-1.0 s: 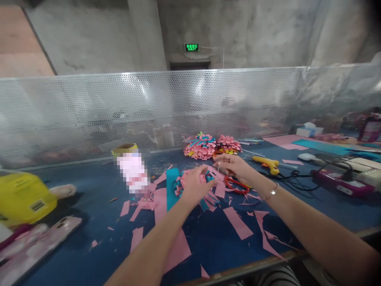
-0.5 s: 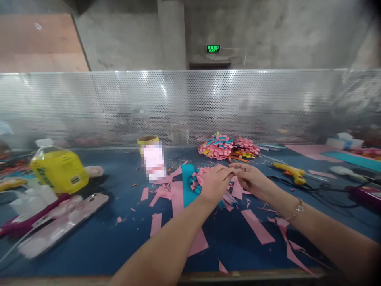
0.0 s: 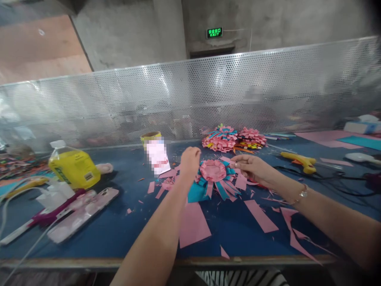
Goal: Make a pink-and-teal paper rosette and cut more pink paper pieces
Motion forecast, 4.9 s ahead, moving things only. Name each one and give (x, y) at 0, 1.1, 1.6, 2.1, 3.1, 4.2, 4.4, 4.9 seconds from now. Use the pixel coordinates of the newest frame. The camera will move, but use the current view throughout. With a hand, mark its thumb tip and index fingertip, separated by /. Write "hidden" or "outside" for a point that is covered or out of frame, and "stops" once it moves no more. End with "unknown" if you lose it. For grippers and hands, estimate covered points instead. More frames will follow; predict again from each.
pink-and-teal paper rosette: (213, 172) (218, 174) (225, 173) (229, 167) (230, 167) (226, 164) (230, 166) (231, 167)
left hand: (200, 154)/(202, 155) (210, 167)/(205, 161) (212, 159)/(207, 148) (223, 164)/(216, 158) unknown
right hand: (234, 165)/(231, 161) (232, 171)/(229, 158) (233, 164)/(232, 154) (240, 160)/(240, 148) (238, 161)/(240, 155) (240, 158)/(239, 152) (244, 154)/(244, 142) (244, 152)/(242, 154)

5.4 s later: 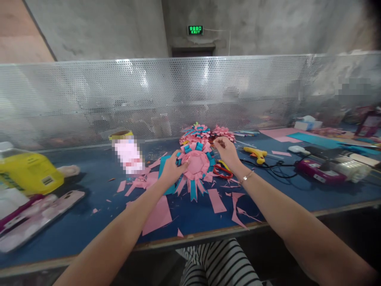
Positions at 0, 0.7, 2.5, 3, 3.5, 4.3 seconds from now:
pink-and-teal paper rosette: (195, 164) (184, 150) (183, 146) (176, 141) (173, 142) (179, 146)
left hand: (188, 162)/(186, 156) (176, 150)/(171, 148) (181, 153)/(168, 145) unknown
right hand: (215, 143)/(215, 143) (212, 156)/(211, 157) (194, 157)/(194, 158) (197, 157)/(203, 160) (212, 144)/(212, 151) (209, 152)/(210, 157)

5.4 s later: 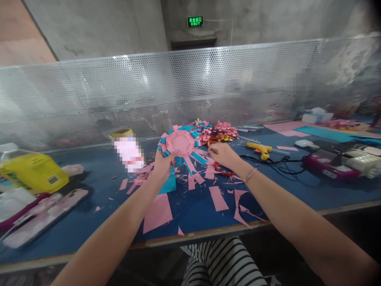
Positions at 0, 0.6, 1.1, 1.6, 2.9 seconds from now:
right hand: (210, 151)/(209, 155) (211, 156)/(214, 160) (215, 153)/(217, 157) (217, 138)/(218, 141) (206, 156)/(208, 161)

